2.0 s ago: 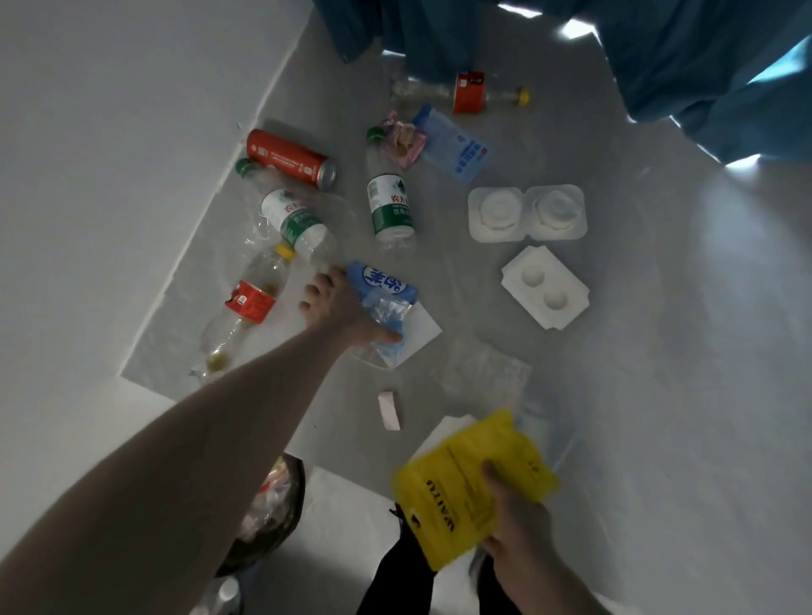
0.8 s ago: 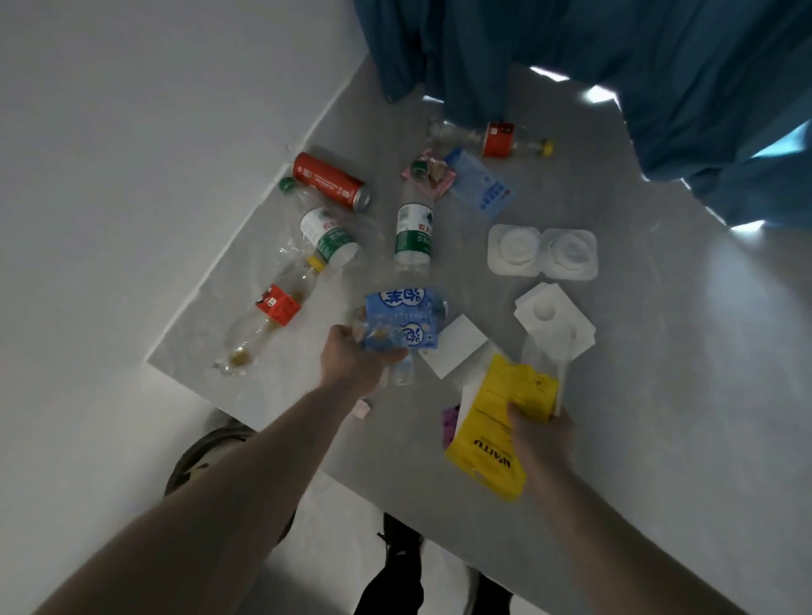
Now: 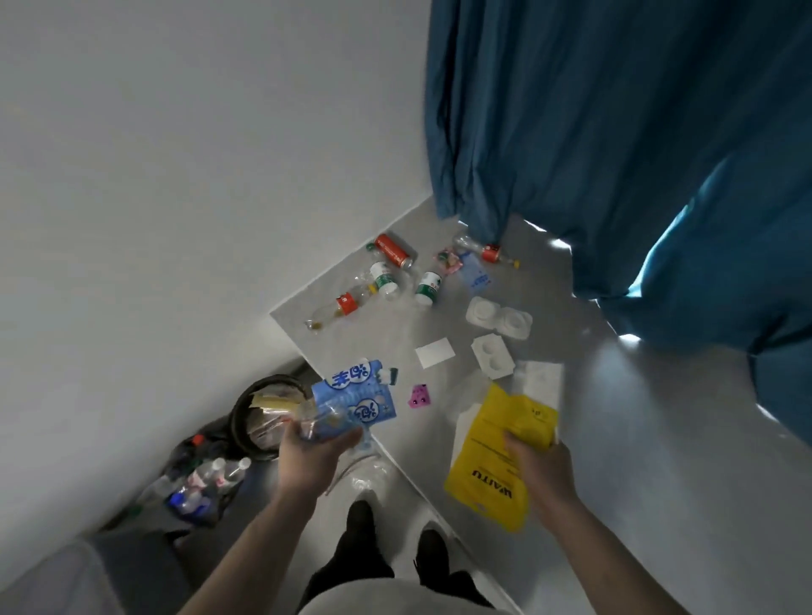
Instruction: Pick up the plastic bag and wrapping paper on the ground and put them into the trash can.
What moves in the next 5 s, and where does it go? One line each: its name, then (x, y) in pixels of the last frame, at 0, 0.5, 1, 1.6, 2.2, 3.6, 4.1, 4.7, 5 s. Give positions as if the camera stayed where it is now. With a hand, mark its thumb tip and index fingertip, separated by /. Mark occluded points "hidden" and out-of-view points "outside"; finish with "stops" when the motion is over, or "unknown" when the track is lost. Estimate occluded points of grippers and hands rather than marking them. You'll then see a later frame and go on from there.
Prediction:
yellow WAITU bag bundled with clear and white wrappers: (502, 454) (415, 445) (339, 472) (322, 435) (307, 431) (288, 468) (286, 462) (296, 439) (296, 439)
blue printed wrapper with clear plastic: (353, 397) (184, 494) (77, 566) (129, 497) (181, 424) (291, 422) stops
left hand: (361, 437)/(335, 425) (188, 551)/(173, 542) outside (85, 552)/(92, 559) (137, 435)/(139, 434) (278, 415)/(268, 404) (275, 405)/(263, 390) (183, 393)/(196, 378) (158, 382)/(176, 361)
right hand: (504, 436)/(509, 433) (392, 456)/(392, 456) (268, 501)/(268, 496) (251, 434)/(247, 435) (229, 390)/(244, 393) (282, 425)/(289, 403) (280, 428)/(293, 406) (236, 403)/(257, 374) (243, 424)/(271, 393)

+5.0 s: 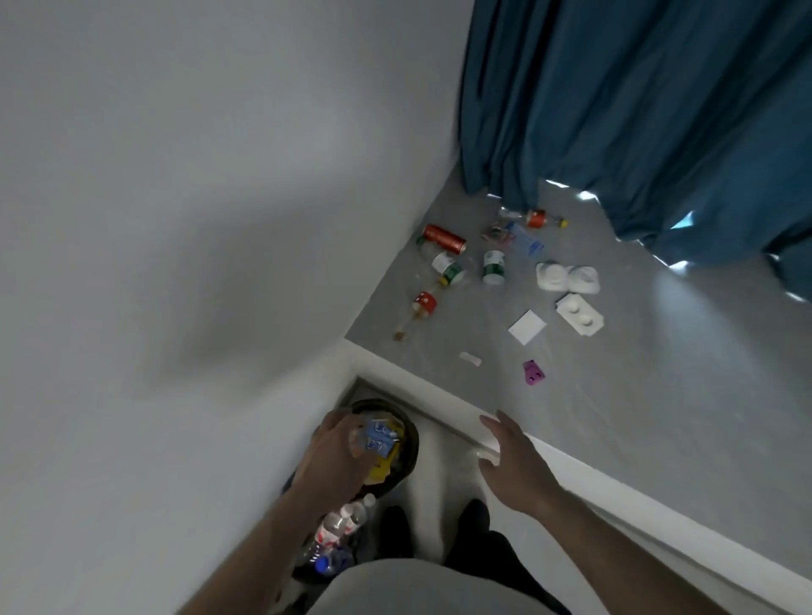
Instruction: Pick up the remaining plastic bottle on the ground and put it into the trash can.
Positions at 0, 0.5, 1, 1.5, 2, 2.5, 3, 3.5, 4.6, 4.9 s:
red-label plastic bottle with yellow cap: (421, 307) (421, 307) (421, 307) (421, 307) (421, 307) (421, 307) (431, 319) (432, 319) (574, 414) (557, 480)
green-and-white-label water bottle: (494, 262) (494, 262) (494, 262) (494, 262) (494, 262) (494, 262) (496, 270) (506, 285) (640, 370) (619, 395)
left hand: (371, 448)/(367, 419) (453, 413)/(447, 381) (584, 424)/(564, 392) (520, 366)/(501, 345) (451, 308)/(436, 290) (428, 323)/(410, 297) (429, 333)/(412, 310) (428, 335)/(415, 311) (612, 435)/(584, 441) (604, 513)/(558, 510)
right hand: (481, 457)/(483, 416) (583, 448)/(586, 405) (706, 445)/(695, 403) (656, 376)/(646, 342) (551, 302)/(545, 278) (488, 279)/(487, 262) (487, 290)/(487, 287) (501, 307)/(505, 301) (686, 427)/(678, 377) (671, 459)/(647, 395)

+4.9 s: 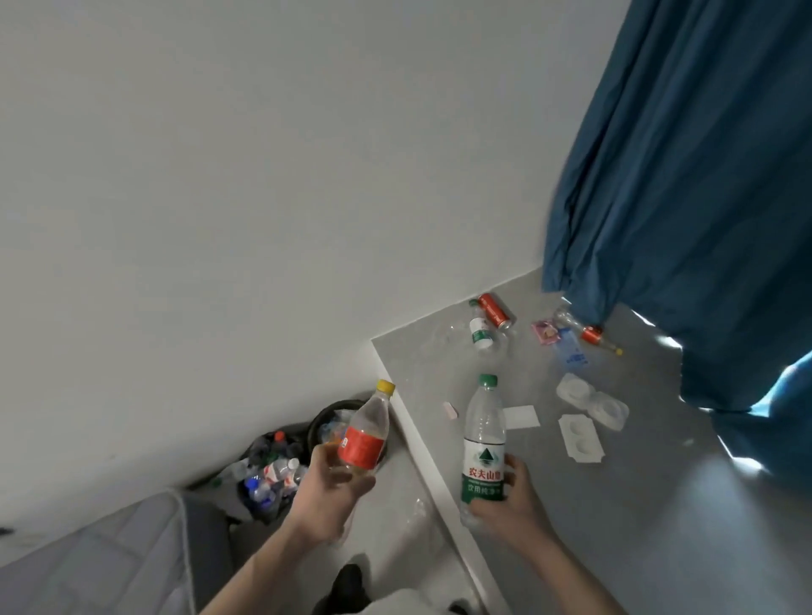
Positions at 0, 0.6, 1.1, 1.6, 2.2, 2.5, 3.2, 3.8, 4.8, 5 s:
red-label plastic bottle with yellow cap: (363, 445) (166, 454) (156, 458) (152, 425) (213, 446) (206, 454) (210, 447) stops
green-and-white-label water bottle: (483, 454) (334, 433) (327, 438) (292, 431) (302, 440) (295, 436) (285, 436) (268, 442) (259, 441) (256, 442)
left hand: (372, 485)/(347, 461) (182, 471)/(172, 458) (169, 467)/(155, 457) (167, 432)/(152, 423) (224, 452)/(216, 441) (218, 455)/(207, 446) (219, 446)/(211, 440) stops
right hand: (471, 512)/(496, 459) (305, 475)/(334, 444) (302, 477)/(329, 437) (269, 459)/(291, 424) (282, 456)/(302, 436) (281, 446)/(298, 431) (281, 427)/(306, 428) (260, 429)/(280, 423) (257, 445)/(269, 428) (258, 444)/(269, 427)

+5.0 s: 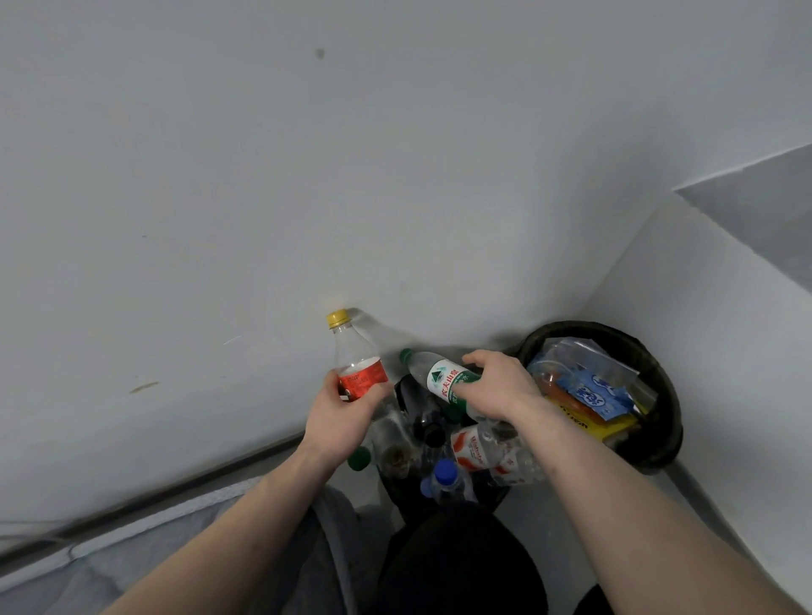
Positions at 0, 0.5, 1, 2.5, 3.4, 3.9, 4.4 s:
red-label plastic bottle with yellow cap: (367, 383) (469, 360) (597, 385) (439, 401) stops
small Pepsi bottle with blue cap: (450, 483) (450, 483) (450, 483) (450, 483) (450, 483) (450, 483) (389, 534)
left hand: (390, 380)/(367, 370) (504, 360)/(484, 360) (461, 387)/(443, 358) (341, 436)/(332, 435) (391, 522)/(392, 496) (437, 613)/(422, 595) (407, 574)/(392, 558)
right hand: (458, 386)/(465, 353) (524, 455)/(520, 385) (577, 440)/(586, 398) (433, 430)/(446, 370) (452, 440)/(470, 368) (588, 535)/(594, 474) (616, 546)/(616, 487)

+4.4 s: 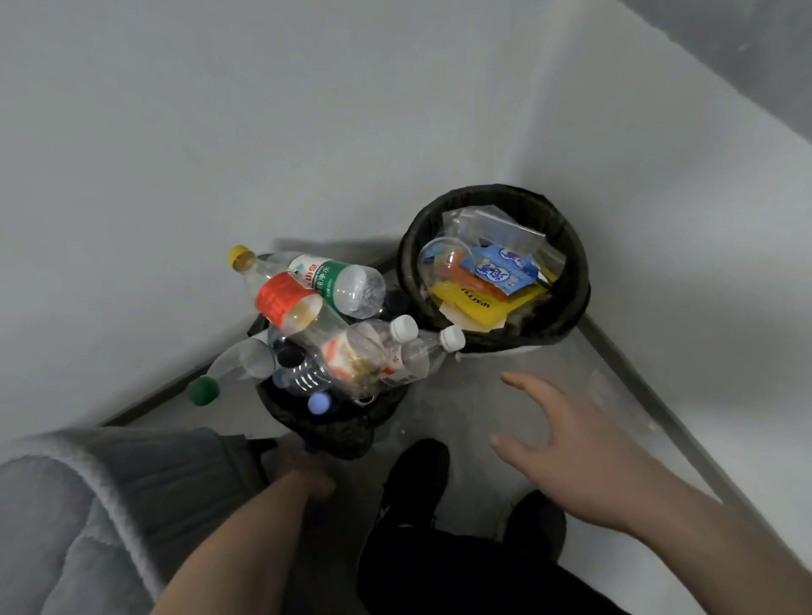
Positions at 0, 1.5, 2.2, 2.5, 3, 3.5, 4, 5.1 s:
small Pepsi bottle with blue cap: (298, 453) (296, 434) (303, 433) (299, 436) (310, 447) (320, 444) (322, 446) (319, 437)
left hand: (332, 482)/(320, 469) (300, 439)/(273, 389) (320, 443)/(300, 392) (320, 440)/(301, 395) (325, 452)/(322, 407) (343, 462)/(333, 399) (340, 456)/(342, 410) (343, 435)/(316, 439)
right hand: (491, 432)/(499, 366) (527, 453)/(535, 395) (510, 447)/(515, 394) (508, 447)/(510, 395) (503, 442)/(502, 392) (465, 437)/(464, 390) (464, 427)/(459, 390) (465, 430)/(460, 395)

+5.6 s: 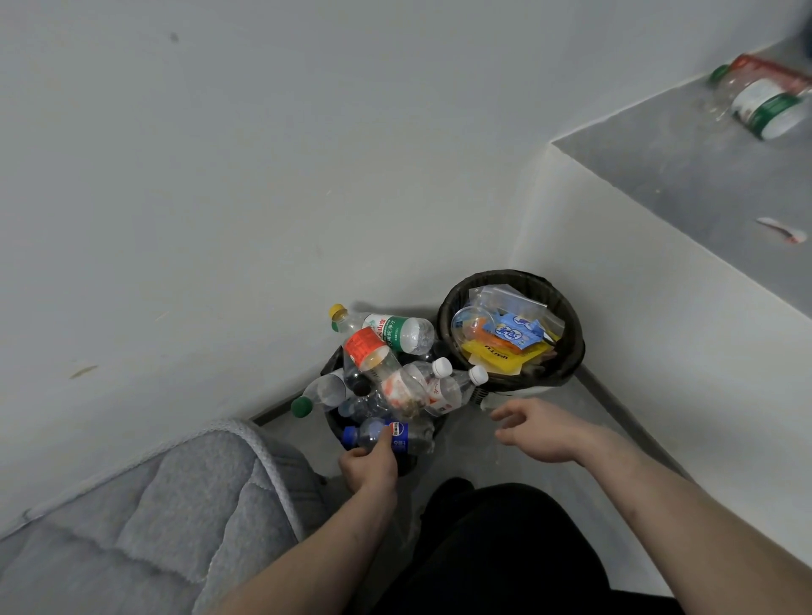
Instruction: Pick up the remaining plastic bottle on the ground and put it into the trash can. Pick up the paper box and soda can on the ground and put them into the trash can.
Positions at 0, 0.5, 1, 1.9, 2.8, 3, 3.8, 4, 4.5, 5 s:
small Pepsi bottle with blue cap: (392, 436) (409, 451) (408, 426) (534, 324) hidden hidden hidden hidden hidden hidden
white paper card: hidden hidden hidden outside outside outside outside outside outside (767, 110)
small pale pink paper strip: (782, 230) (782, 230) (782, 230) (782, 230) (782, 230) (811, 225) outside hidden hidden hidden
left hand: (388, 430)/(370, 449) (406, 441)/(381, 460) (419, 443)/(396, 398) (531, 329)/(519, 308) outside outside outside outside outside (802, 56)/(783, 78)
right hand: (496, 433)/(490, 413) (502, 432)/(496, 413) (510, 431)/(506, 411) (577, 380)/(579, 367) outside outside outside outside outside outside

